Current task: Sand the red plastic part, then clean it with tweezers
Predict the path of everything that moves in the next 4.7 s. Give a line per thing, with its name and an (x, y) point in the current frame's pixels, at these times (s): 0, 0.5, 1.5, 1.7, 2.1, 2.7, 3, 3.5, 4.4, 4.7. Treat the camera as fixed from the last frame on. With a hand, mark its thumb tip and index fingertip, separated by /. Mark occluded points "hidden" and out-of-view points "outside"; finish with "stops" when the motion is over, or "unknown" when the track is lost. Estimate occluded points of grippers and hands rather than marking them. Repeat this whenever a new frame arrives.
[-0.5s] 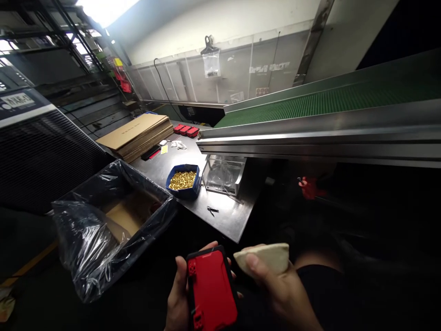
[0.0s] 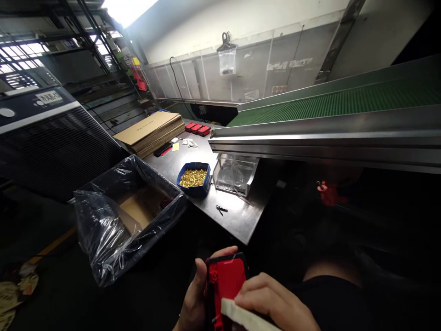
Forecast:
red and black plastic housing: (227, 288) (226, 287) (221, 286) (214, 285) (212, 283) (203, 274) (205, 270) (208, 280) (220, 290) (218, 291)
beige sanding pad: (272, 285) (256, 311) (250, 221) (246, 215) stops
metal nail clipper: (221, 210) (221, 210) (221, 210) (221, 210) (219, 209) (222, 216) (221, 244) (230, 253) (232, 258) (234, 250)
left hand: (199, 254)/(231, 248) (204, 253)/(232, 248) (193, 251)/(225, 245) (182, 255)/(217, 243) (177, 260)/(214, 244) (185, 290)/(207, 241) (206, 312)/(200, 239) (214, 323)/(202, 247) outside/(211, 255) outside/(214, 253)

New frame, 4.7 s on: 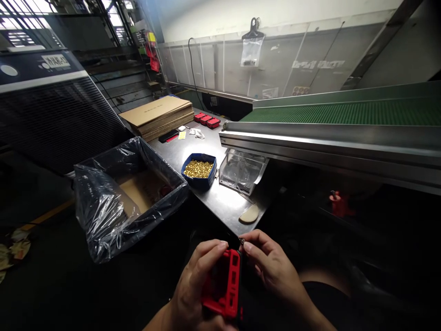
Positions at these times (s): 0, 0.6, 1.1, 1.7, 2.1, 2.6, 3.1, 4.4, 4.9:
red and black plastic housing: (224, 285) (226, 286) (229, 289) (232, 291) (233, 292) (234, 295) (237, 298) (239, 301) (239, 302)
metal nail clipper: (243, 246) (279, 240) (285, 251) (282, 255) (291, 258) (282, 266) (277, 265) (279, 276) (285, 265)
left hand: outside/(221, 247) (230, 324)/(221, 253) (232, 328)/(223, 256) (234, 328)/(227, 263) (233, 330)/(226, 265) outside/(229, 265) outside/(233, 267) outside/(235, 270) outside/(234, 270)
right hand: (243, 242)/(241, 242) (262, 249)/(259, 243) (265, 259)/(259, 243) (263, 267)/(260, 256) (273, 264)/(268, 252) (268, 282)/(263, 264) (271, 275)/(266, 264) (275, 293)/(270, 273) (283, 268)/(278, 262)

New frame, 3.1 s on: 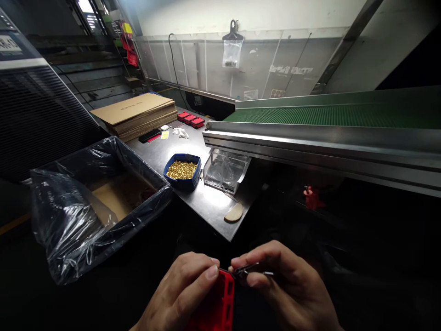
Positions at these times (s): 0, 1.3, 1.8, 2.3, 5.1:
metal nail clipper: (248, 271) (254, 280) (261, 266) (270, 290) (246, 248)
left hand: outside/(213, 272) outside/(215, 275) outside/(214, 275) outside/(205, 267) unknown
right hand: (251, 275)/(247, 264) (254, 293)/(250, 273) (262, 267)/(258, 260) (293, 320)/(275, 274) (251, 251)/(246, 237)

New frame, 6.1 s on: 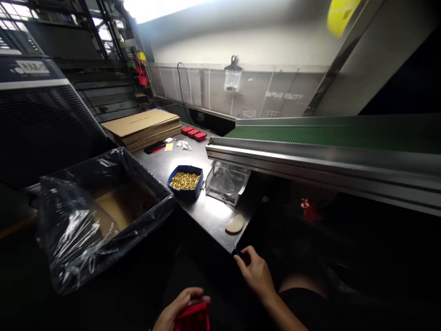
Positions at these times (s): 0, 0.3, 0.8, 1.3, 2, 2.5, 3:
red and black plastic housing: hidden (198, 319) (191, 323) (197, 323) (200, 328) (208, 319) (214, 313)
metal nail clipper: (238, 253) (225, 262) (190, 301) (195, 297) (201, 303) (212, 290) (238, 287)
right hand: (237, 253)/(241, 256) (223, 270)/(227, 273) (191, 308)/(190, 318) (199, 300)/(198, 316) (203, 305)/(195, 296) (219, 302)/(212, 284) (246, 277)/(230, 296)

